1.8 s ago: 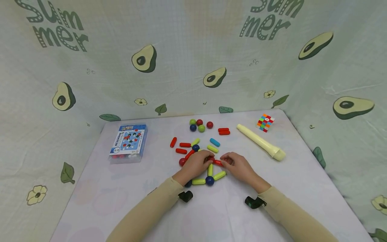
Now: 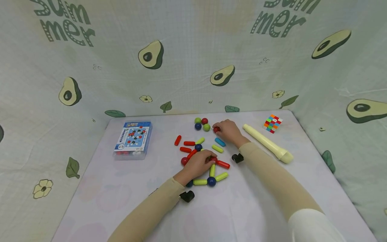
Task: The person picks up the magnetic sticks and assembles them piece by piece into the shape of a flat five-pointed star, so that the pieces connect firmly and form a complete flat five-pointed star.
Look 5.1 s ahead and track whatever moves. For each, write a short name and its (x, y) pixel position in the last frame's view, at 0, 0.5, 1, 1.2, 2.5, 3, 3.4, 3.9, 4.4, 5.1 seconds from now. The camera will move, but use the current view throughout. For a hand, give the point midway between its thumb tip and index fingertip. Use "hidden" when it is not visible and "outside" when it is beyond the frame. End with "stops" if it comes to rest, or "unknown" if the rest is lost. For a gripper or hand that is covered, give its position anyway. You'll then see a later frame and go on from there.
red magnetic stick: (223, 165) (223, 165) (223, 165) (223, 165) (223, 165) (223, 164) (223, 166) (225, 170) (226, 175) (220, 179)
red magnetic ball: (216, 129) (221, 135) (229, 143) (233, 146) (234, 167) (234, 168) (232, 172) (234, 177) (234, 184) (225, 190)
left hand: (218, 162) (218, 162) (218, 162) (218, 161) (223, 170) (224, 181) (223, 180) (225, 184) (224, 188) (218, 172)
right hand: (217, 130) (221, 136) (229, 145) (233, 148) (234, 169) (235, 171) (234, 175) (234, 180) (235, 188) (227, 194)

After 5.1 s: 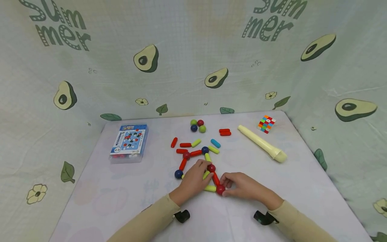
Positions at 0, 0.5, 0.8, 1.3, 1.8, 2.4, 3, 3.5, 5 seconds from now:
red magnetic stick: (216, 179) (214, 181) (209, 183) stops
red magnetic ball: (221, 190) (218, 193) (211, 196) stops
lime green magnetic stick: (214, 150) (214, 150) (214, 150) (215, 150) (223, 165) (219, 168) stops
blue magnetic stick: (216, 143) (216, 143) (216, 143) (216, 143) (216, 143) (216, 143) (216, 143) (216, 145) (217, 157)
right hand: (223, 193) (224, 169) (222, 156) (219, 153) (225, 168) (220, 172) (221, 146) (219, 148) (213, 138)

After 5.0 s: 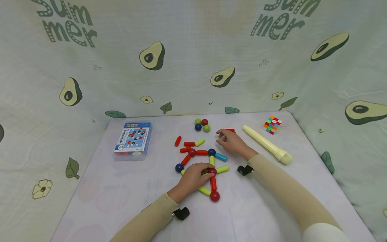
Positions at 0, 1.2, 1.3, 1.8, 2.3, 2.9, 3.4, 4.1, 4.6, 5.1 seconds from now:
magnetic stick and ball assembly: (198, 167) (197, 168) (198, 168) (198, 168) (198, 167) (198, 168) (198, 168) (199, 168) (207, 165) (207, 166)
red magnetic ball: (215, 196) (215, 196) (215, 196) (215, 196) (215, 196) (215, 196) (215, 196) (215, 196) (210, 195) (203, 194)
lime green magnetic stick: (223, 169) (223, 169) (223, 169) (223, 169) (223, 169) (222, 169) (222, 169) (222, 169) (228, 174) (225, 177)
blue magnetic stick: (221, 157) (221, 157) (221, 157) (221, 157) (221, 157) (221, 158) (222, 158) (223, 159) (232, 164) (231, 169)
lime green magnetic ball: (207, 128) (220, 144) (224, 148) (231, 160) (229, 162) (230, 163) (230, 163) (231, 165) (239, 175) (236, 180)
right hand: (218, 138) (220, 147) (224, 151) (231, 163) (233, 163) (233, 164) (233, 165) (233, 167) (240, 177) (232, 161)

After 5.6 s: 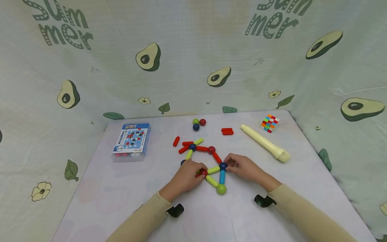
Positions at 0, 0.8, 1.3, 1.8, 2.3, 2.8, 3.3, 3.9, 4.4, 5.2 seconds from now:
red magnetic stick: (197, 182) (182, 178) (185, 178) (184, 174) stops
red magnetic ball: (191, 188) (175, 180) (177, 179) (175, 176) stops
blue magnetic stick: (222, 177) (213, 185) (215, 189) (213, 185) stops
lime green magnetic ball: (221, 189) (208, 195) (209, 198) (207, 194) stops
red magnetic stick: (228, 133) (228, 133) (227, 133) (228, 138) (229, 159) (227, 169) stops
red magnetic stick: (227, 130) (227, 130) (227, 130) (227, 130) (227, 130) (227, 130) (227, 130) (226, 137) (227, 155) (224, 158)
left hand: (207, 176) (220, 175) (224, 179) (222, 175) stops
right hand: (226, 169) (225, 165) (232, 136) (231, 140) (232, 162) (228, 172) (232, 141) (229, 139) (230, 158) (226, 155)

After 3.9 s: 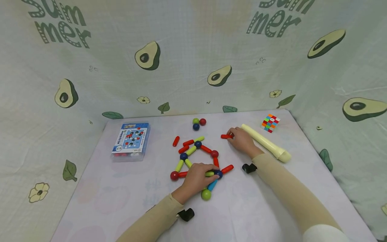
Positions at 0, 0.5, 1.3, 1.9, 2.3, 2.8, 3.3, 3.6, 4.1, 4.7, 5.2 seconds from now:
red magnetic stick: (227, 136) (227, 155) (224, 158) stops
red magnetic ball: (203, 122) (203, 122) (203, 122) (203, 122) (202, 122) (206, 124) (223, 137) (231, 150) (235, 164) stops
left hand: (221, 176) (221, 176) (221, 176) (221, 176) (221, 176) (221, 176) (221, 176) (221, 176) (221, 176) (225, 159) (225, 159)
right hand: (230, 139) (231, 159) (227, 155) (215, 131) (206, 122) (207, 124) (224, 139) (232, 152) (238, 165) stops

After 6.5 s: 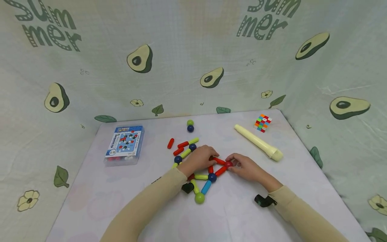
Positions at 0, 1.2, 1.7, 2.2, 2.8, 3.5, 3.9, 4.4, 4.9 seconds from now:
magnetic stick and ball assembly: (195, 167) (202, 166) (213, 165) (207, 160) (203, 161) stops
red magnetic ball: hidden hidden (183, 157) (181, 146) (179, 145) stops
lime green magnetic stick: (195, 188) (199, 187) (199, 180) hidden hidden (182, 168) stops
blue magnetic stick: (206, 188) (211, 188) (208, 187) (195, 177) (189, 177) (183, 178) stops
lime green magnetic ball: (200, 198) (203, 199) (197, 190) (185, 178) (177, 175) stops
red magnetic stick: (221, 171) (226, 174) (230, 183) (217, 181) (211, 181) (210, 185) stops
red magnetic stick: (220, 161) hidden (235, 174) (225, 173) (220, 174) (217, 177) stops
red magnetic ball: (229, 165) hidden (242, 184) (228, 185) (222, 185) (219, 189) stops
left hand: (219, 161) (200, 178) (205, 170) (197, 161) (209, 164) (217, 168) stops
right hand: (229, 167) (217, 159) (229, 166) (223, 165) (220, 165) (219, 144) (203, 137) (197, 137) (200, 138)

